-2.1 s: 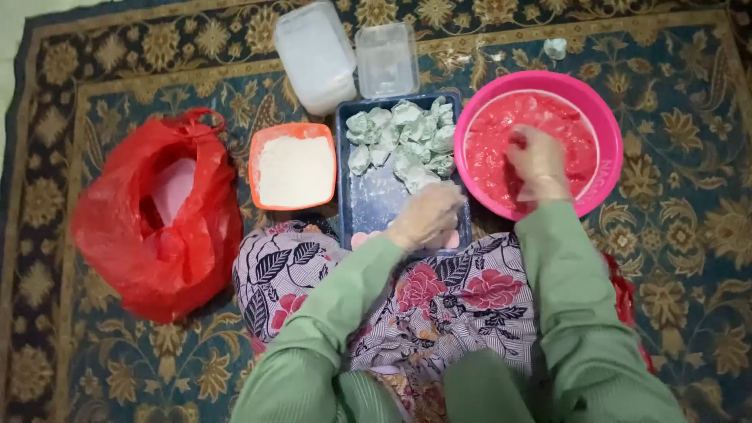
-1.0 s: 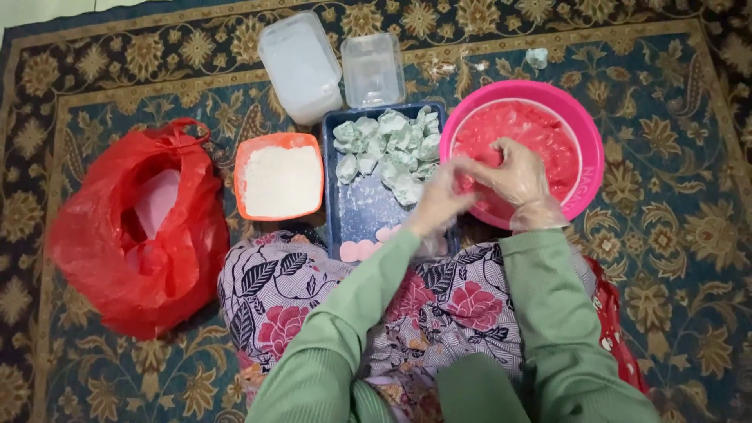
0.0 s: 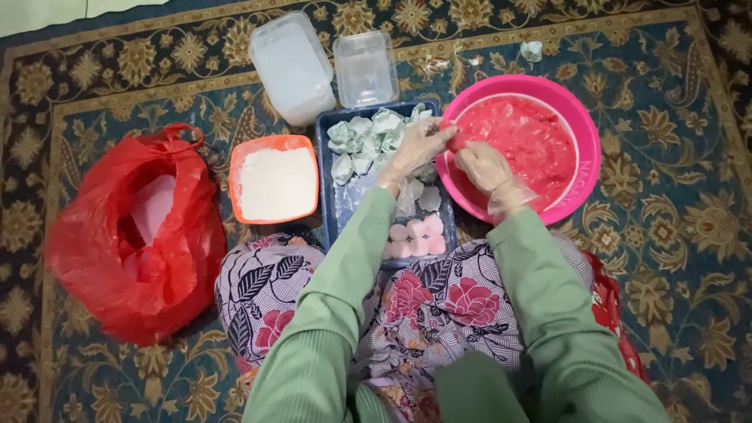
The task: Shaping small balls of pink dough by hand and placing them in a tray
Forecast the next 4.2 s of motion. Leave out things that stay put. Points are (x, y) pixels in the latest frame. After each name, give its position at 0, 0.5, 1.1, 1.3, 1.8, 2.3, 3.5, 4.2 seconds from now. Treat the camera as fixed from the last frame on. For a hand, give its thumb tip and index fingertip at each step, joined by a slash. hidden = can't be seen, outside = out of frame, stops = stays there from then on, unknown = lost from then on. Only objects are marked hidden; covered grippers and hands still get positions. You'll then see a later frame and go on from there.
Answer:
small piece of pink dough: (452, 141) (441, 138) (435, 136) (427, 143) (380, 184) (373, 189) (388, 188) (378, 176)
left hand: (453, 131)/(454, 132) (452, 146)/(448, 134) (442, 145)/(443, 128) (435, 146)/(432, 133) (384, 179)/(385, 179) (387, 190)/(381, 194) (383, 173)/(392, 176) (367, 166)/(367, 168)
right hand: (458, 154)/(453, 157) (482, 143)/(487, 107) (443, 154)/(449, 130) (423, 174)/(449, 115) (399, 171)/(394, 166) (381, 195)/(384, 192) (387, 210)/(396, 169) (396, 182)/(399, 176)

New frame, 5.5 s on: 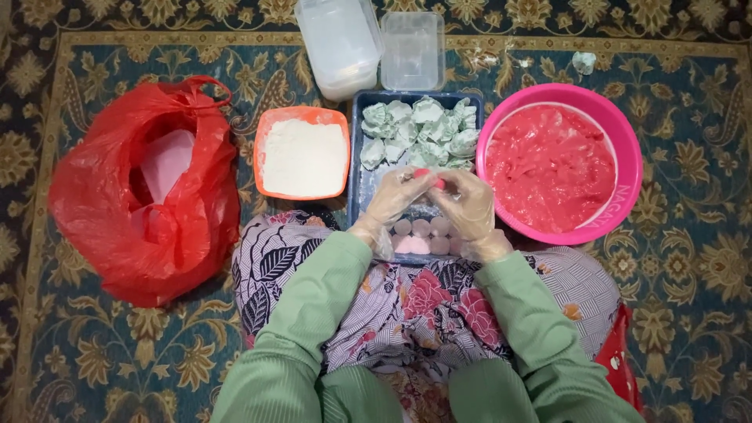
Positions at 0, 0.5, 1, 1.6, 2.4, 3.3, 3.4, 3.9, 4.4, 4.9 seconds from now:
small piece of pink dough: (429, 179) (435, 161) (430, 174) (430, 178) (438, 162) (438, 176) (440, 172) (442, 159) (434, 176) (436, 175)
left hand: (440, 174)/(436, 179) (409, 153)/(409, 155) (438, 191)/(444, 178) (437, 177)/(433, 178) (411, 167)/(427, 160) (431, 171)/(426, 172) (427, 164)/(423, 165) (420, 160)/(421, 159) (436, 174)/(435, 175) (431, 168)/(426, 167)
right hand: (426, 189)/(431, 177) (465, 164)/(471, 162) (432, 184)/(432, 166) (423, 193)/(431, 175) (458, 167)/(464, 147) (432, 183)/(446, 171) (445, 177)/(459, 166) (467, 166)/(471, 143) (421, 196)/(442, 148) (438, 177)/(449, 165)

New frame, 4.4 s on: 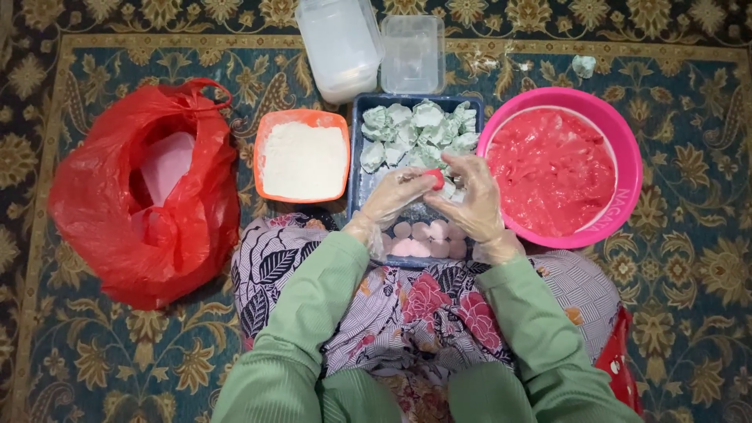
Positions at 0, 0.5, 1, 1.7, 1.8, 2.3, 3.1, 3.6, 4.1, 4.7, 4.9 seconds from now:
small piece of pink dough: (434, 179) (436, 178) (445, 163) (429, 183) (429, 181) (436, 166) (430, 174) (433, 177) (437, 167) (435, 174) (433, 182)
left hand: (437, 177)/(435, 178) (431, 170)/(426, 170) (424, 166)/(424, 165) (445, 182)/(439, 179) (443, 181)/(435, 180) (413, 153)/(410, 156) (434, 174)/(436, 171) (429, 168)/(425, 169) (413, 155)/(411, 152) (435, 170)/(438, 173) (438, 174)/(437, 179)
right hand: (421, 198)/(442, 151) (438, 180)/(449, 168) (473, 163)/(485, 140) (421, 197)/(426, 174) (425, 189)/(429, 175) (465, 171)/(473, 164) (421, 196)/(440, 154) (429, 186)/(438, 173) (459, 173)/(466, 161) (428, 186)/(448, 153) (419, 193)/(430, 163)

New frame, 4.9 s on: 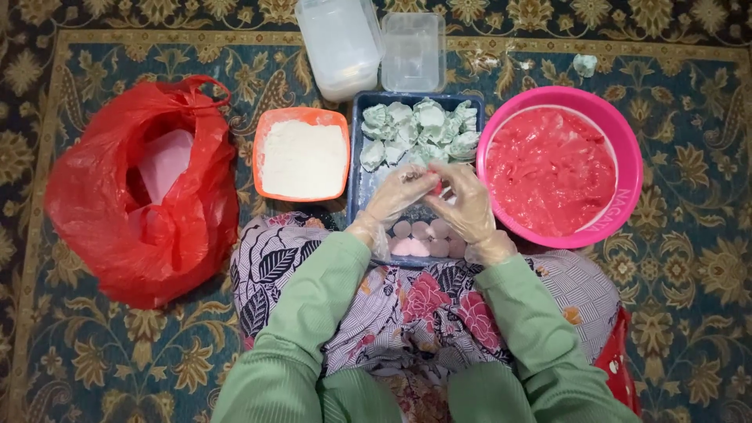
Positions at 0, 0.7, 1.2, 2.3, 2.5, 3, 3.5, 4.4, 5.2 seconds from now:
small piece of pink dough: (435, 182) (436, 173) (445, 163) (436, 179) (434, 175) (443, 163) (438, 185) (436, 168) (439, 184)
left hand: (439, 175)/(439, 179) (419, 164)/(419, 162) (417, 165)/(423, 163) (433, 175)/(429, 177) (421, 163)/(421, 164) (418, 164)/(425, 160) (448, 181)/(444, 176) (409, 151)/(405, 157) (442, 178)/(440, 181)
right hand: (421, 193)/(432, 163) (447, 180)/(456, 169) (472, 164)/(481, 147) (425, 189)/(437, 175) (441, 184)/(454, 173) (467, 170)/(472, 147) (422, 196)/(432, 169) (462, 172)/(472, 165) (422, 198)/(433, 166)

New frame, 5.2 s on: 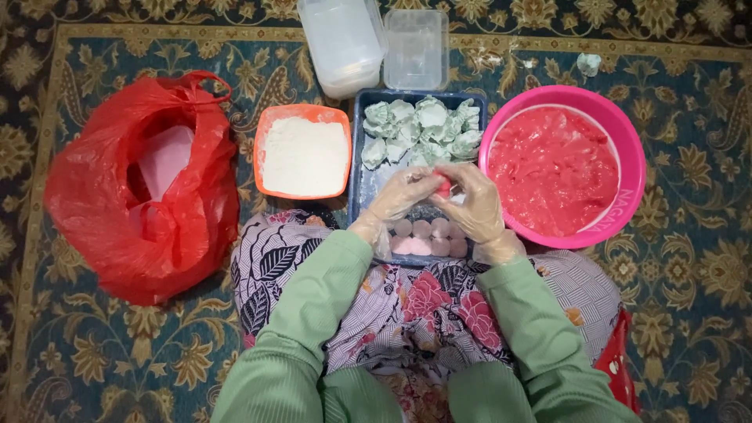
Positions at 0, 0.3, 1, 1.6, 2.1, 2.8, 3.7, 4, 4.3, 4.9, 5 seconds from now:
small piece of pink dough: (442, 182) (441, 176) (452, 161) (441, 182) (441, 179) (447, 166) (438, 178) (442, 169) (444, 159) (434, 175) (437, 181)
left hand: (445, 176)/(443, 180) (435, 180)/(434, 172) (427, 167)/(429, 162) (446, 175)/(445, 178) (435, 168)/(430, 175) (435, 184)/(435, 166) (434, 170)/(425, 177) (419, 156)/(415, 155) (414, 161)/(420, 157) (438, 168)/(436, 174) (447, 176)/(439, 180)
right hand: (424, 196)/(436, 164) (436, 185)/(446, 171) (485, 160)/(489, 136) (425, 202)/(440, 162) (435, 185)/(450, 171) (471, 166)/(481, 141) (432, 185)/(446, 170) (462, 171)/(472, 163) (486, 154)/(483, 139) (419, 195)/(440, 153) (422, 192)/(428, 171)

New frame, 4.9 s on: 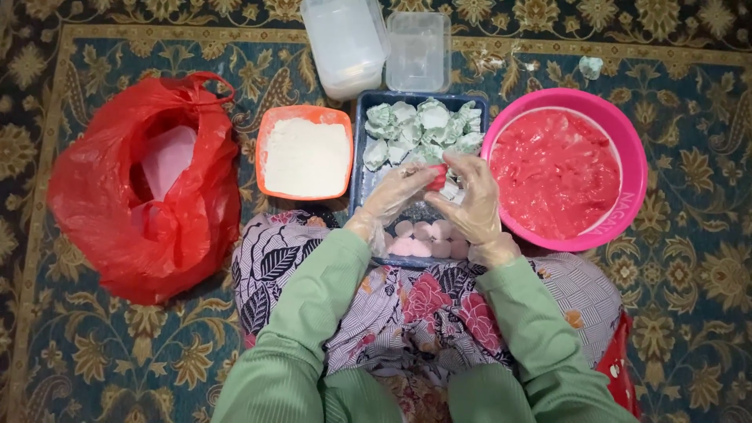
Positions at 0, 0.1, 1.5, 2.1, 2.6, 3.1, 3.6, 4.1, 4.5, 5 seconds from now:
small piece of pink dough: (436, 176) (439, 182) (440, 175) (439, 176) (449, 161) (439, 174) (438, 173) (448, 160) (444, 176) (440, 177)
left hand: (440, 170)/(438, 175) (449, 178)/(441, 181) (441, 171)/(443, 173) (431, 164)/(427, 169) (424, 165)/(426, 157) (443, 169)/(442, 177) (435, 164)/(428, 168) (424, 151)/(422, 156) (445, 174)/(448, 182) (431, 165)/(426, 166)
right hand: (421, 197)/(443, 154) (424, 194)/(431, 172) (425, 195)/(447, 156) (446, 180)/(456, 173) (464, 169)/(481, 143) (434, 187)/(456, 149) (445, 182)/(453, 169) (475, 167)/(492, 139) (428, 191)/(446, 160) (439, 183)/(451, 170)

